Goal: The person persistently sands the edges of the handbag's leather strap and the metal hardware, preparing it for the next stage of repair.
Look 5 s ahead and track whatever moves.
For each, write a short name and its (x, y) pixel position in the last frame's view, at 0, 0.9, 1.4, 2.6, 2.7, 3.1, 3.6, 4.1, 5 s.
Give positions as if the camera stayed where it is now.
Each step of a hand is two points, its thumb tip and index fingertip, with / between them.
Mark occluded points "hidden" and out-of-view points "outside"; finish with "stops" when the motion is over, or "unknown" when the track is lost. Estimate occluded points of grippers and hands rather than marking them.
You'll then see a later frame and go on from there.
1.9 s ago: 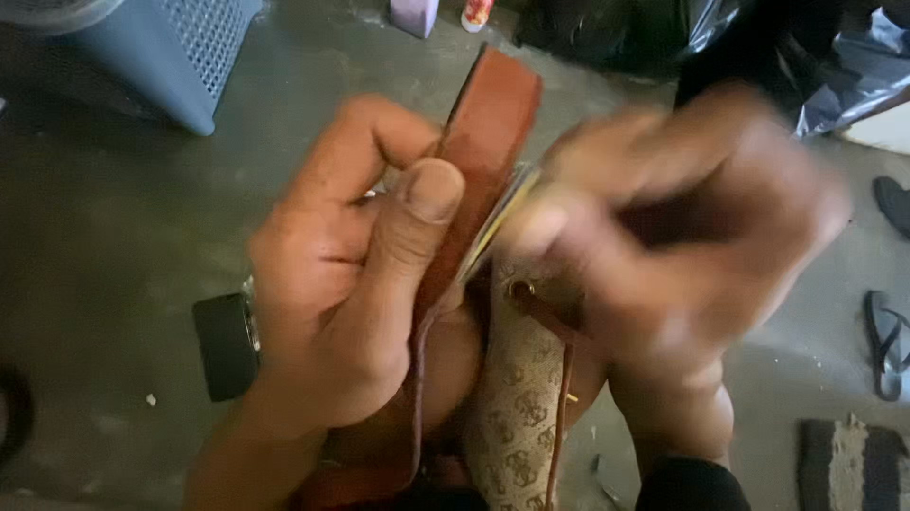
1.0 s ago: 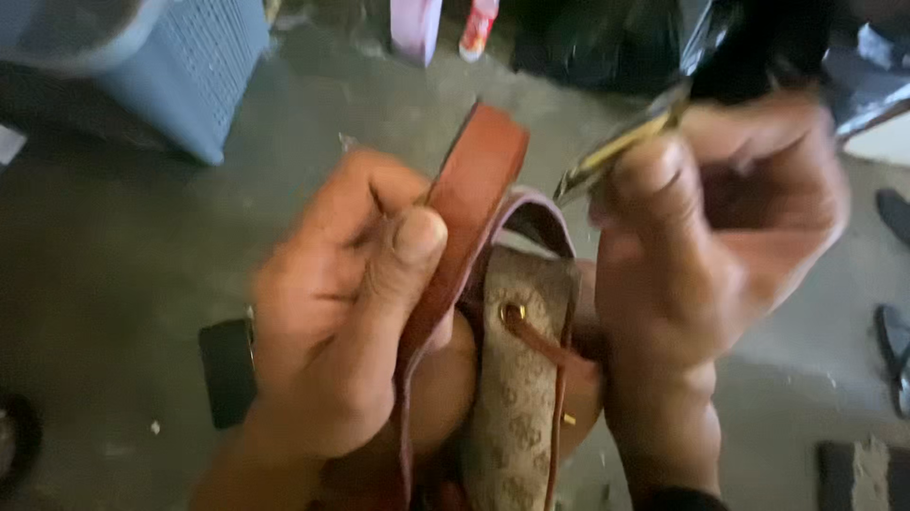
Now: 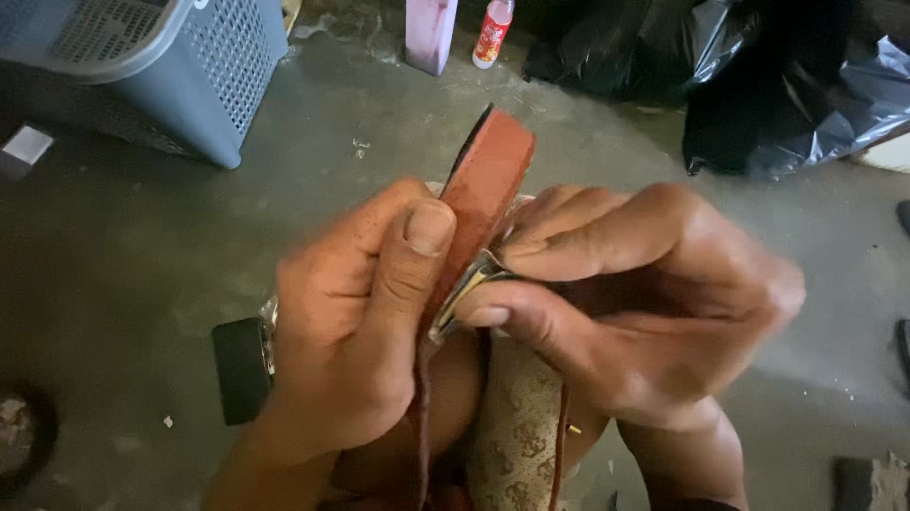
brown leather handbag strap: (469, 227) (464, 212) (457, 218) (448, 247) (453, 234) (452, 216) (454, 246) (448, 223) (448, 243)
folded gray and yellow sandpaper: (464, 291) (480, 247) (431, 314) (437, 322) (481, 250) (472, 242) (448, 316) (469, 259) (441, 319)
left hand: (429, 216)/(405, 303) (420, 217)/(414, 295) (411, 207)/(400, 284) (403, 230)/(395, 303) (409, 234)/(400, 305) (406, 230)/(390, 302) (402, 230)/(391, 312) (404, 232)/(404, 313) (402, 235)/(397, 307)
right hand: (479, 295)/(536, 243) (479, 294)/(468, 295) (486, 275)/(476, 288) (463, 279)/(519, 309) (495, 223)/(565, 204) (440, 339)/(441, 310) (437, 333)/(488, 283) (485, 276)/(536, 233) (456, 299)/(508, 257)

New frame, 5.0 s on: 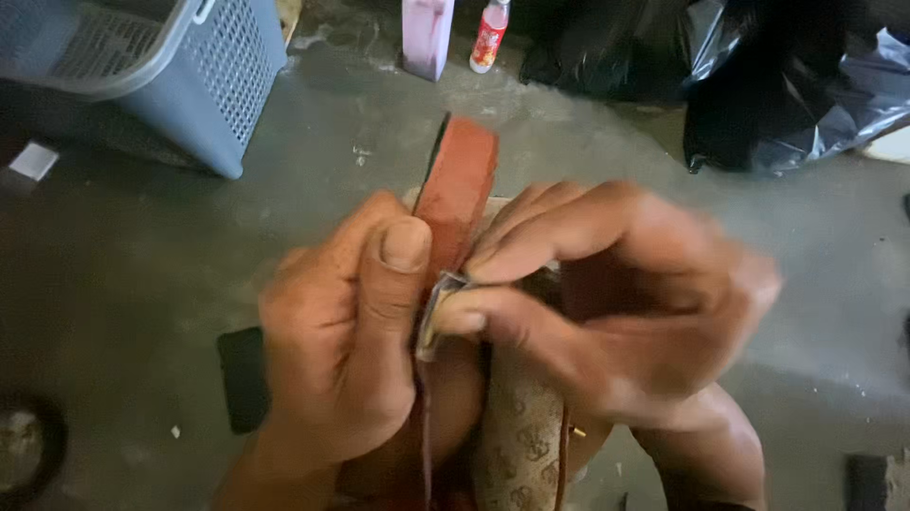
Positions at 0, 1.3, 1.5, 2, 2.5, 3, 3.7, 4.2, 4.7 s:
brown leather handbag strap: (446, 234) (353, 111) (353, 120) (456, 184) (450, 170) (445, 183) (448, 173) (463, 167) (467, 160)
folded gray and yellow sandpaper: (439, 312) (396, 82) (393, 92) (511, 142) (505, 130) (502, 134) (464, 203) (453, 226) (450, 245)
left hand: (398, 227)/(396, 300) (330, 112)/(343, 205) (348, 188)/(374, 128) (390, 282)/(449, 159) (401, 261)/(433, 149) (414, 273)/(414, 162) (421, 281)/(422, 180) (420, 297)/(432, 217) (434, 301)/(439, 233)
right hand: (455, 292)/(507, 248) (407, 61)/(439, 29) (407, 70)/(446, 32) (476, 157)/(514, 125) (490, 139)/(533, 103) (511, 122)/(575, 82) (480, 174)/(537, 162) (445, 245)/(498, 225) (468, 217)/(512, 214)

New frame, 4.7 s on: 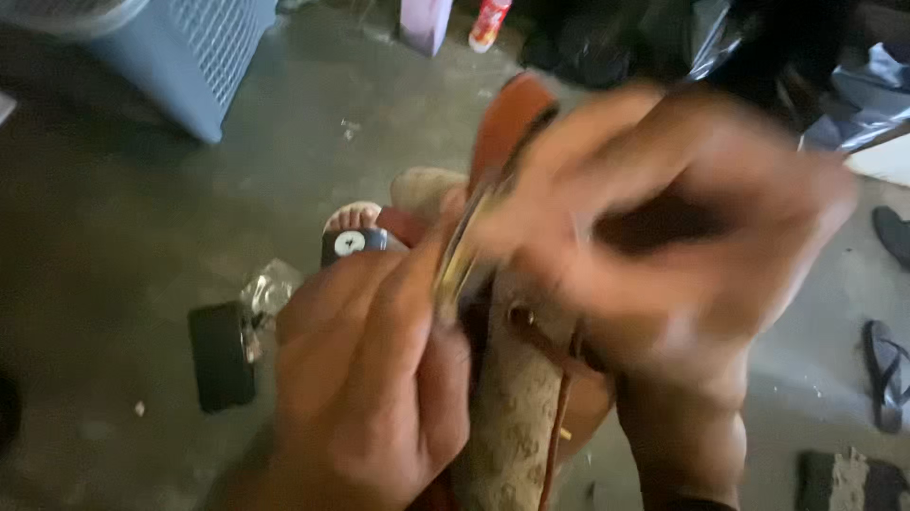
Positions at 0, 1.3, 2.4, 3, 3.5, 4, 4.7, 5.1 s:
brown leather handbag strap: (486, 168) (487, 214) (439, 203) (476, 192) (478, 194) (486, 142) (482, 201) (484, 212)
folded gray and yellow sandpaper: (464, 255) (576, 159) (489, 308) (468, 248) (426, 308) (487, 186) (444, 278) (438, 298)
left hand: (442, 312)/(451, 241) (431, 294)/(449, 210) (390, 300)/(389, 180) (426, 296)/(438, 175) (431, 308)/(438, 190) (432, 300)/(447, 197) (431, 336)/(436, 237) (422, 325)/(437, 235)
right hand: (485, 228)/(531, 228) (618, 130)/(652, 103) (518, 295)/(496, 286) (479, 286)/(505, 237) (458, 284)/(474, 266) (470, 265)/(497, 232) (454, 278)/(497, 262) (446, 299)/(493, 281)

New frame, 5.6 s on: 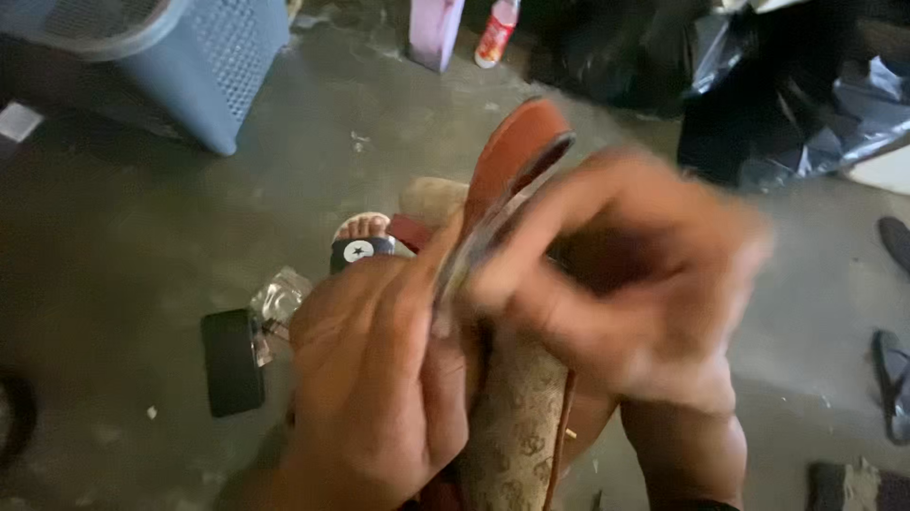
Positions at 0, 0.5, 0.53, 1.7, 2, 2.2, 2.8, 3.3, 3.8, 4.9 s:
brown leather handbag strap: (485, 196) (491, 216) (497, 189) (496, 209) (497, 193) (502, 240) (476, 259) (463, 263) (458, 270) (450, 268)
folded gray and yellow sandpaper: (461, 281) (471, 269) (488, 232) (461, 267) (479, 242) (616, 181) (514, 268) (489, 279) (448, 338) (421, 360)
left hand: (453, 326)/(457, 253) (444, 343)/(443, 256) (445, 330)/(448, 261) (452, 317)/(448, 261) (453, 323)/(451, 243) (443, 317)/(458, 240) (404, 340)/(463, 243) (428, 244)/(432, 303) (429, 245)/(428, 311) (405, 247)/(411, 302)
right hand: (484, 252)/(521, 255) (471, 287)/(498, 288) (480, 261)/(514, 266) (469, 271)/(513, 278) (496, 240)/(524, 249) (629, 178)/(661, 198) (539, 242)/(597, 211) (509, 261)/(567, 216) (474, 299)/(500, 285) (497, 299)/(459, 326)

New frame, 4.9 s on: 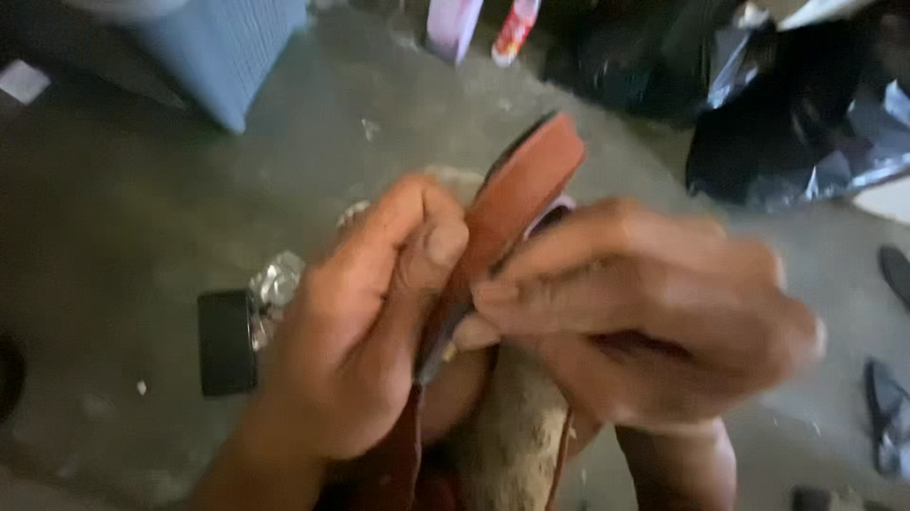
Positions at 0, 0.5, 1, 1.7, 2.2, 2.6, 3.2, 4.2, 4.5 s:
brown leather handbag strap: (486, 244) (480, 236) (489, 264) (468, 262) (479, 232) (484, 249) (473, 268) (461, 258) (464, 235)
folded gray and yellow sandpaper: (449, 338) (514, 250) (472, 331) (458, 344) (461, 314) (452, 348) (472, 324) (434, 368) (456, 314)
left hand: (444, 218)/(442, 278) (432, 238)/(441, 285) (441, 247)/(443, 296) (434, 242)/(433, 288) (445, 229)/(437, 274) (444, 232)/(432, 275) (431, 256)/(432, 304) (418, 229)/(426, 282) (418, 235)/(428, 283)
right hand: (531, 280)/(491, 305) (532, 241)/(536, 243) (504, 322)/(509, 294) (541, 324)/(489, 332) (484, 303)/(491, 291) (516, 284)/(506, 261) (499, 321)/(481, 329) (528, 307)/(468, 322) (512, 337)/(483, 322)

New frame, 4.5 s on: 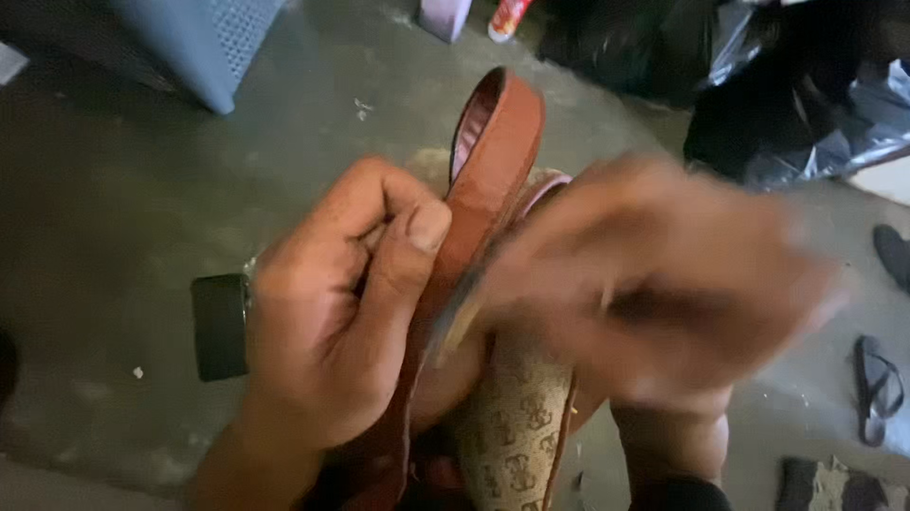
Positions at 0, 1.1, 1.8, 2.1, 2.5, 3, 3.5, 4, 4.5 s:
brown leather handbag strap: (464, 234) (456, 233) (447, 233) (446, 270) (444, 272) (447, 267) (480, 210) (482, 254) (449, 207)
folded gray and yellow sandpaper: (456, 315) (470, 276) (487, 244) (426, 360) (442, 346) (438, 343) (514, 241) (439, 338) (508, 204)
left hand: (416, 235)/(427, 283) (414, 236)/(422, 284) (397, 225)/(401, 286) (400, 230)/(410, 279) (394, 247)/(404, 298) (412, 240)/(409, 307) (453, 219)/(449, 306) (459, 212)/(465, 279) (438, 195)/(439, 255)
right hand: (514, 338)/(483, 322) (476, 265)/(518, 260) (590, 299)/(482, 297) (551, 277)/(517, 304) (472, 302)/(502, 298) (518, 287)/(499, 288) (549, 267)/(556, 292) (477, 281)/(505, 310) (575, 133)/(613, 195)

